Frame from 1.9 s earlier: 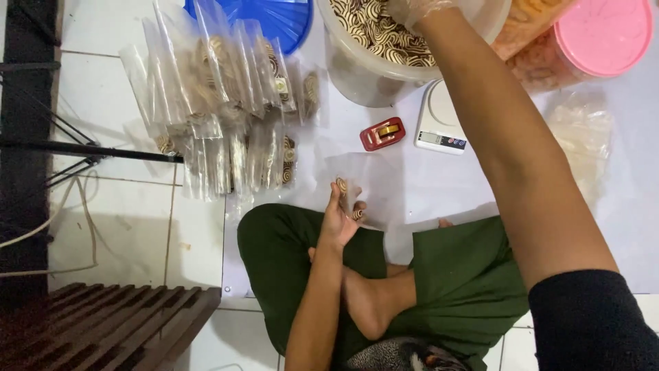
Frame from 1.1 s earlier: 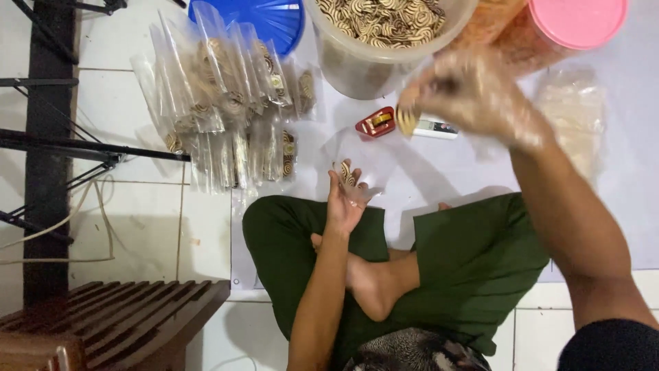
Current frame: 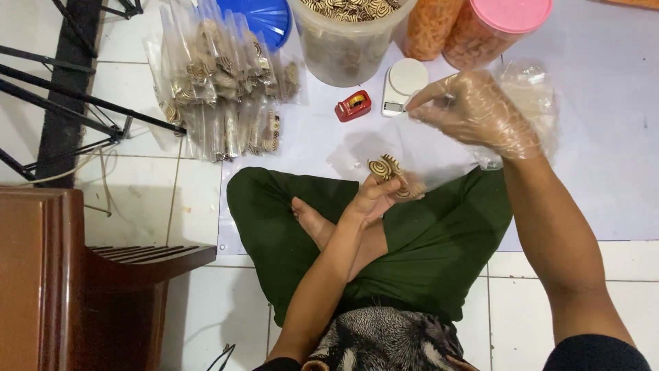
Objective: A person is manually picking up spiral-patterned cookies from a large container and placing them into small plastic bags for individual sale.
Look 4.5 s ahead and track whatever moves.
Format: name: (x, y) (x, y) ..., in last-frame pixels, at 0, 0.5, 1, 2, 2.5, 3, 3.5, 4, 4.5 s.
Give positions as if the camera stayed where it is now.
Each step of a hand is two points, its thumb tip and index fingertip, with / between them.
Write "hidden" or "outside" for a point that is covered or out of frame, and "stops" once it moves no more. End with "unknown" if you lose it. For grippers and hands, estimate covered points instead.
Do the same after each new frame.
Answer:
clear plastic bag of spiral cookies: (399, 160) (401, 143) (427, 76) (429, 92) (383, 137) (371, 159) (373, 153) (372, 151) (364, 147)
left hand: (396, 185)/(404, 176) (383, 168)/(387, 159) (368, 169)/(375, 167) (358, 158)/(370, 161) (362, 159)/(373, 147) (346, 156)/(358, 154) (345, 152)/(356, 152) (345, 151)/(354, 149) (339, 147)/(356, 143)
right hand: (418, 115)/(414, 105) (445, 110)/(435, 107) (452, 48)/(451, 51) (447, 69)/(450, 74) (408, 99)/(421, 114) (394, 13)/(394, 16) (361, 12)/(362, 5) (359, 4)/outside (391, 82)/(383, 72)

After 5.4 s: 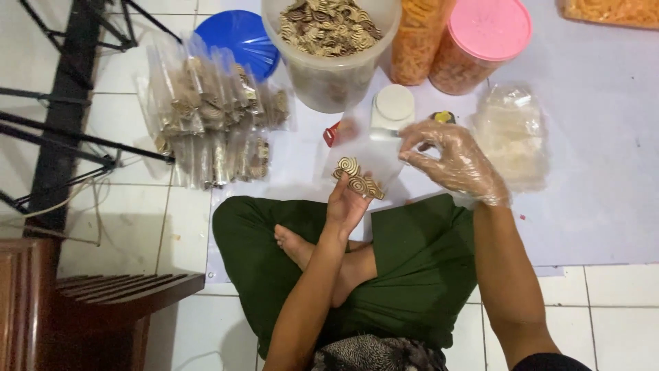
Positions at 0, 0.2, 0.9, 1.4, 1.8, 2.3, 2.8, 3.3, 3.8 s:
clear plastic bag of spiral cookies: (366, 165) (361, 160) (364, 170) (361, 175) (358, 170) (358, 172) stops
left hand: (345, 172)/(354, 164) (344, 174)/(351, 164) (347, 177)/(340, 156) (327, 160)/(345, 162) (324, 157)/(344, 158) (346, 166)/(349, 162) (341, 169)/(347, 162) (331, 167)/(340, 162) (331, 164)/(342, 160)
right hand: (403, 156)/(405, 152) (397, 166)/(406, 131) (382, 162)/(379, 163) (391, 152)/(382, 155) (387, 149)/(383, 148) (376, 160)/(377, 158) (374, 164)/(372, 165) (380, 165)/(377, 163) (383, 166)/(379, 161)

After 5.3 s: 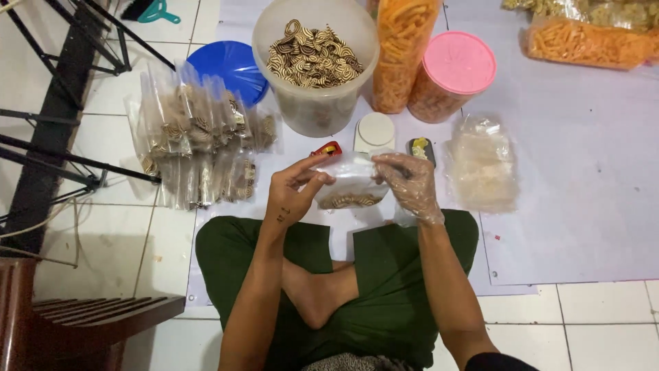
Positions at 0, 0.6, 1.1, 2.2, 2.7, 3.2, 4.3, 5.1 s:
clear plastic bag of spiral cookies: (352, 183) (356, 170) (352, 162) (366, 169) (364, 168) (362, 180) (347, 215) (346, 188)
left hand: (323, 175)/(328, 158) (314, 158)/(333, 153) (338, 161)/(333, 140) (342, 165)/(339, 151) (330, 156)/(345, 152) (340, 165)/(342, 157) (334, 195)/(335, 208) (332, 192)/(330, 188)
right hand: (378, 168)/(376, 160) (400, 148)/(390, 151) (372, 164)/(380, 132) (388, 162)/(389, 155) (399, 150)/(396, 148) (363, 184)/(371, 144) (351, 219)/(347, 223) (367, 184)/(365, 187)

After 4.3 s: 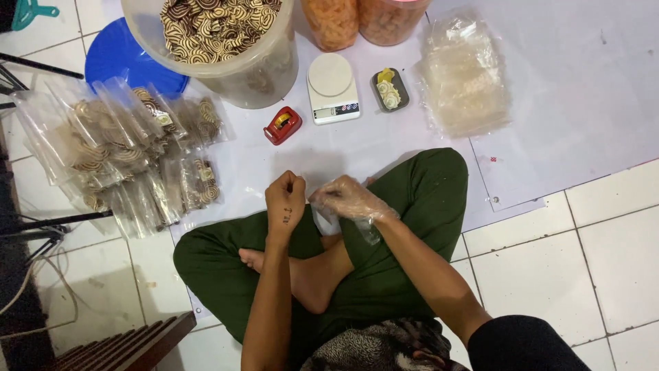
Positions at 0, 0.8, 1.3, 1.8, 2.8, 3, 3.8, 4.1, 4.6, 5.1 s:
clear plastic bag of spiral cookies: (317, 196) (309, 162) stops
left hand: (296, 178)/(300, 194) (294, 172)/(290, 168) (296, 171)/(294, 171) stops
right hand: (323, 198)/(320, 203) (330, 152)/(330, 154) (389, 88)/(389, 82) (385, 91)/(387, 85) (388, 88)/(386, 70) (389, 84)/(386, 78) (389, 96)/(389, 91) (386, 95)/(388, 88) (397, 94)/(398, 96) (400, 97)/(398, 89)

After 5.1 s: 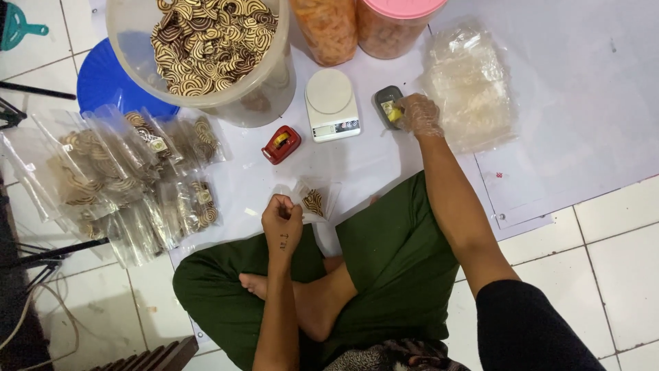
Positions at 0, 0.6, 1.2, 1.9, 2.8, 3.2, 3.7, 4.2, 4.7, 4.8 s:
clear plastic bag of spiral cookies: (311, 199) (313, 201) (311, 203) (312, 203) (325, 198) (307, 260) (297, 227) (293, 194) (292, 190) (293, 187)
small round yellow-green label: hidden hidden hidden hidden (336, 179) (284, 227) (308, 239) (290, 202) (283, 204) (295, 180)
left hand: (296, 208)/(292, 210) (296, 208)/(292, 211) (296, 209)/(292, 211) (295, 208)/(292, 211) (308, 173)/(304, 182) (220, 250)/(207, 220) (280, 234)/(288, 196) (283, 209)/(276, 177) (285, 201)/(275, 169) (288, 196)/(276, 166)
right hand: (402, 115)/(401, 106) (400, 97)/(398, 93) (394, 115)/(411, 97) (401, 104)/(402, 100) (351, 181)/(347, 174) (305, 233)/(300, 216) (334, 250)/(323, 226) (312, 198)/(305, 188) (297, 202)/(296, 187) (296, 204)/(290, 190)

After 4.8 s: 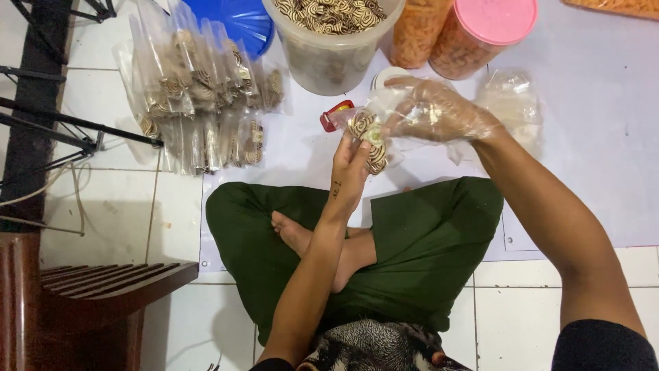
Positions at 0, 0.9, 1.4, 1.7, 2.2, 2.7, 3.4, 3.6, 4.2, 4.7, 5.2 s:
clear plastic bag of spiral cookies: (381, 132) (397, 141) (383, 154) (384, 178) (384, 185) (339, 148) (345, 156) (353, 154) (381, 145) (382, 130) (376, 142)
left hand: (367, 143)/(359, 120) (373, 162)/(373, 139) (342, 160)/(356, 140) (322, 162)/(358, 159) (340, 175)/(348, 149) (294, 169)/(309, 152) (331, 183)/(320, 138) (327, 149)/(335, 148) (334, 136)/(359, 137) (354, 121)/(363, 117) (341, 127)/(353, 114)
right hand: (392, 135)/(386, 126) (469, 108)/(456, 33) (428, 110)/(410, 94) (426, 151)/(427, 137) (418, 146)/(431, 150) (409, 172)/(450, 95) (364, 159)/(378, 136) (371, 157)/(379, 126) (425, 130)/(414, 139) (418, 116)/(408, 114) (411, 119)/(409, 110)

